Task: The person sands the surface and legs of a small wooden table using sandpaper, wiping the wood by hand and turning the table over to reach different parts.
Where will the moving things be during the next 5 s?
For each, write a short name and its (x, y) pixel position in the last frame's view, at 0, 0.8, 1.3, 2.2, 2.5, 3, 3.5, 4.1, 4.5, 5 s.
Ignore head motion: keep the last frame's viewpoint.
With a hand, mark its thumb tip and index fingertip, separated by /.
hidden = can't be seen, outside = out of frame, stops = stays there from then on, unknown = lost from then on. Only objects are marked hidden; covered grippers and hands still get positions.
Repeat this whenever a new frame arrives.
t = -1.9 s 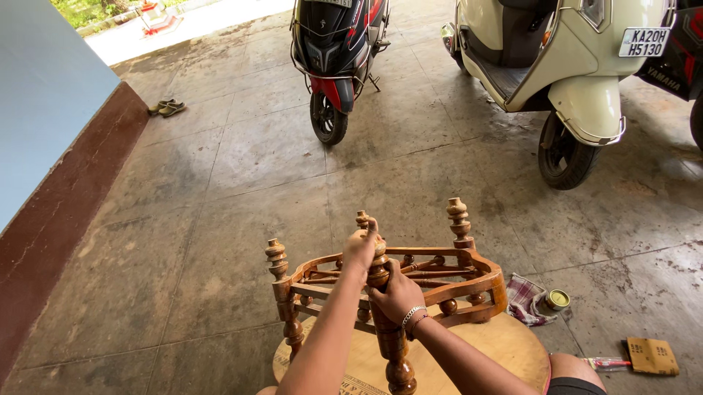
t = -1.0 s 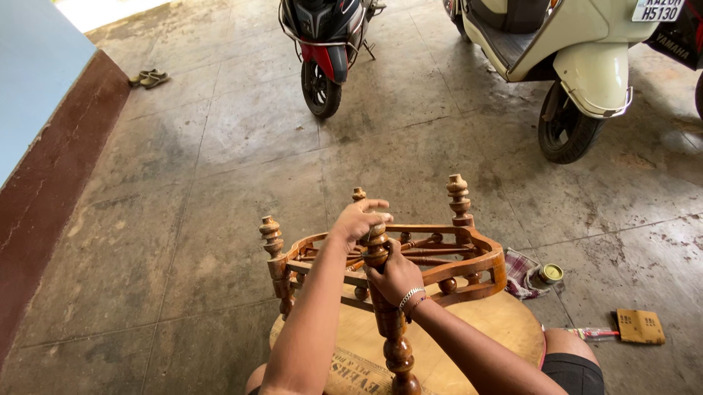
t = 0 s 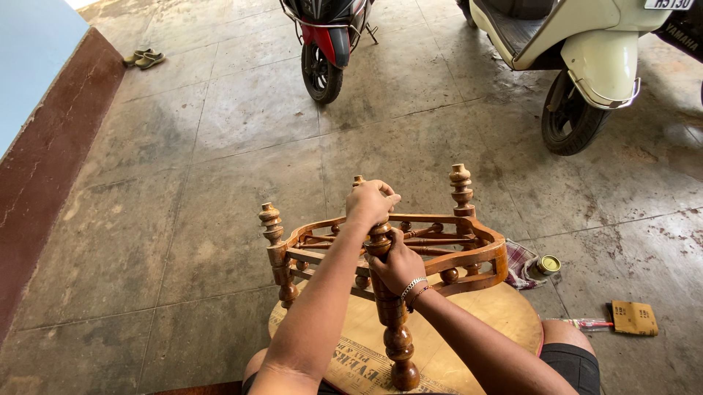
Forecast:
left hand: (396, 199)/(389, 200) (376, 189)/(377, 200) (386, 197)/(380, 198) (408, 209)/(394, 211) (396, 205)/(393, 204) (378, 181)/(389, 210) (385, 197)/(378, 199) (380, 198)/(382, 207) (386, 206)/(376, 211) (391, 195)/(386, 213)

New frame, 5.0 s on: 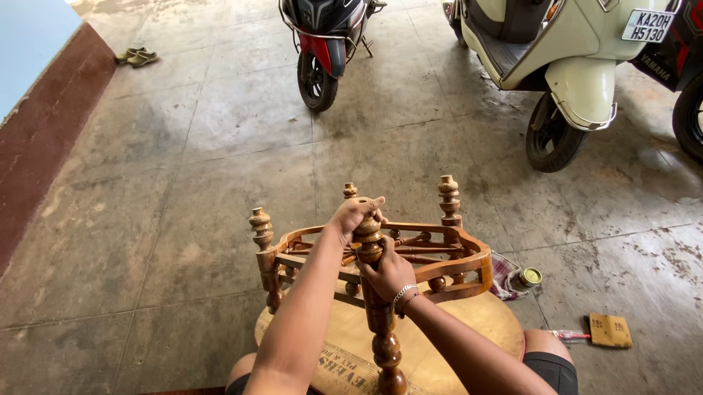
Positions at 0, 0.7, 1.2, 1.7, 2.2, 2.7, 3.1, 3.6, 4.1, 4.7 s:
folded piece of sandpaper: (368, 211) (366, 205) (365, 208) (352, 265) (382, 213) (361, 210) (357, 215) (362, 210) (363, 195) (347, 208)
left hand: (385, 198)/(380, 216) (384, 208)/(378, 215) (378, 211)/(380, 210) (353, 263)/(358, 260) (384, 248)/(374, 242) stops
right hand: (359, 262)/(381, 237) (360, 263)/(383, 242) (362, 262)/(382, 241) (368, 273)/(373, 250) (373, 214)/(384, 216) (364, 219)/(368, 205) (362, 208)/(367, 206) (357, 212)/(371, 209) (361, 191)/(369, 193) (350, 199)/(353, 201)

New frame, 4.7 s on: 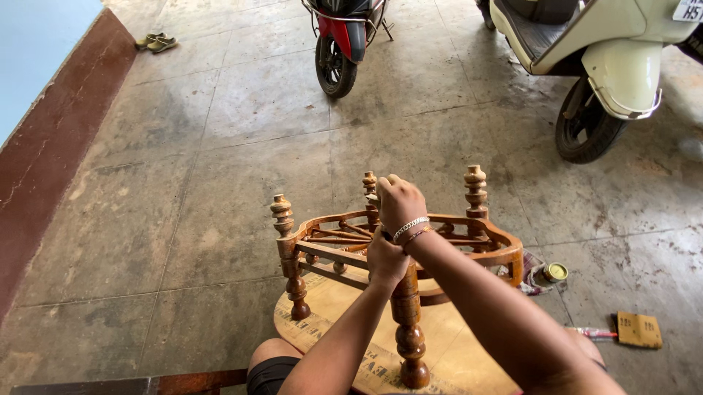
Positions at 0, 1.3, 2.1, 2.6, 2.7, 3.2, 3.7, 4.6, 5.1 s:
folded piece of sandpaper: (375, 199) (391, 200) (396, 196) (392, 222) (389, 224) (417, 222) (416, 221) (431, 200) (384, 227)
right hand: (378, 189)/(381, 191) (391, 198)/(405, 204) (396, 192)/(406, 202) (387, 222)/(402, 219) (386, 221)/(405, 223) (418, 214)/(422, 221) (410, 214)/(421, 223) (433, 202)/(438, 197) (382, 243)/(382, 213)

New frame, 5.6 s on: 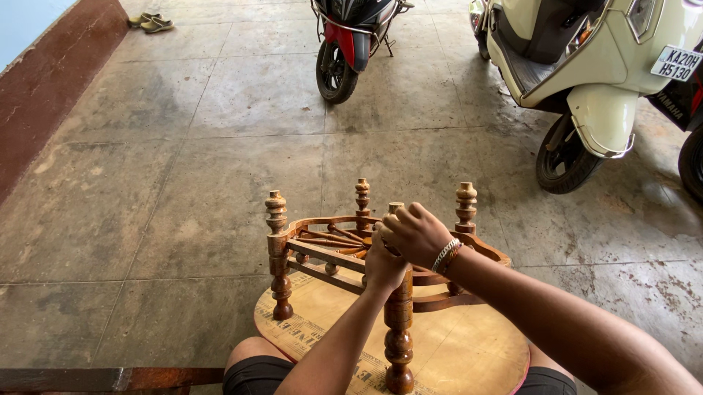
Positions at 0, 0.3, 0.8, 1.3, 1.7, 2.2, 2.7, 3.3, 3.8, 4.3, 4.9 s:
left hand: (417, 250)/(388, 234) (418, 249)/(388, 231) (417, 249)/(393, 238) (419, 248)/(399, 241) (409, 258)/(403, 254) (410, 256)/(402, 251) (411, 255)/(399, 250) (413, 258)/(401, 247) (408, 258)/(393, 248) (404, 263)/(393, 254) (403, 257)/(397, 248)
right hand: (394, 241)/(382, 227) (387, 242)/(368, 226) (387, 235)/(375, 222) (398, 273)/(380, 221) (357, 263)/(396, 234) (379, 274)/(384, 226) (350, 261)/(394, 236) (368, 266)/(393, 234) (383, 283)/(378, 232) (375, 250)/(379, 228) (396, 250)/(398, 217)

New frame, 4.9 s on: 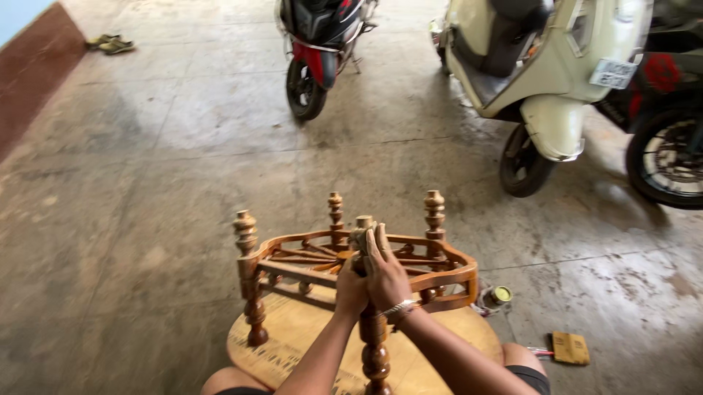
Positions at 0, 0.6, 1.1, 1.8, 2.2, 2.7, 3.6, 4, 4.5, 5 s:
folded piece of sandpaper: (361, 239) (364, 235) (367, 232) (365, 227) (365, 218) (388, 237) (380, 234) stops
left hand: (379, 268)/(373, 259) (378, 269)/(369, 260) (379, 271)/(368, 259) (373, 335)/(379, 336) (372, 332)/(379, 337) (378, 348)/(349, 345) (391, 274)/(375, 265) (392, 280)/(373, 267) (391, 277)/(371, 264) (388, 275)/(372, 262)
right hand: (371, 261)/(373, 229) (363, 204)/(353, 228) (347, 236)/(359, 237) (351, 233)/(359, 228) (352, 219)/(359, 219) (391, 215)/(363, 227) (393, 214)/(367, 230) (398, 210)/(366, 230) (398, 202)/(367, 223) (399, 216)/(373, 227)

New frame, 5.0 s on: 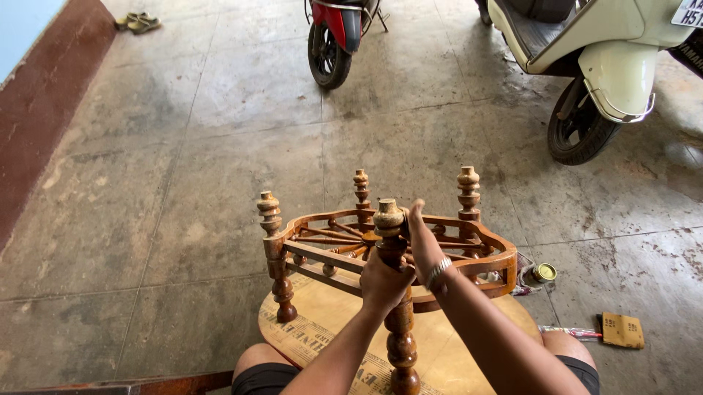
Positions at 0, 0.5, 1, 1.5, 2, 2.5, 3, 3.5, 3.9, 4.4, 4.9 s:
small wooden table: (394, 282) (393, 279) (393, 277) (393, 279) (393, 281) (391, 282) (381, 291) stops
folded piece of sandpaper: (405, 221) (410, 223) (405, 220) (402, 215) (400, 219) (402, 223) (405, 276) (404, 260) (399, 247) (407, 250) (374, 214)
left hand: (412, 266)/(395, 252) (409, 265)/(392, 250) (410, 266)/(392, 250) (407, 265)/(393, 249) (408, 263)/(391, 249) (412, 268)/(391, 248) (407, 285)/(393, 267) (396, 269)/(396, 258) (394, 252)/(387, 237) (402, 244)/(398, 249) (372, 215)/(366, 212)
right hand: (423, 204)/(396, 213) (429, 204)/(410, 214) (431, 199)/(411, 209) (413, 195)/(395, 210) (412, 177)/(366, 207) (400, 233)/(406, 214) (415, 274)/(416, 263) (417, 259)/(415, 254) (403, 252)/(406, 235) (411, 241)/(412, 242) (381, 240)/(399, 220)

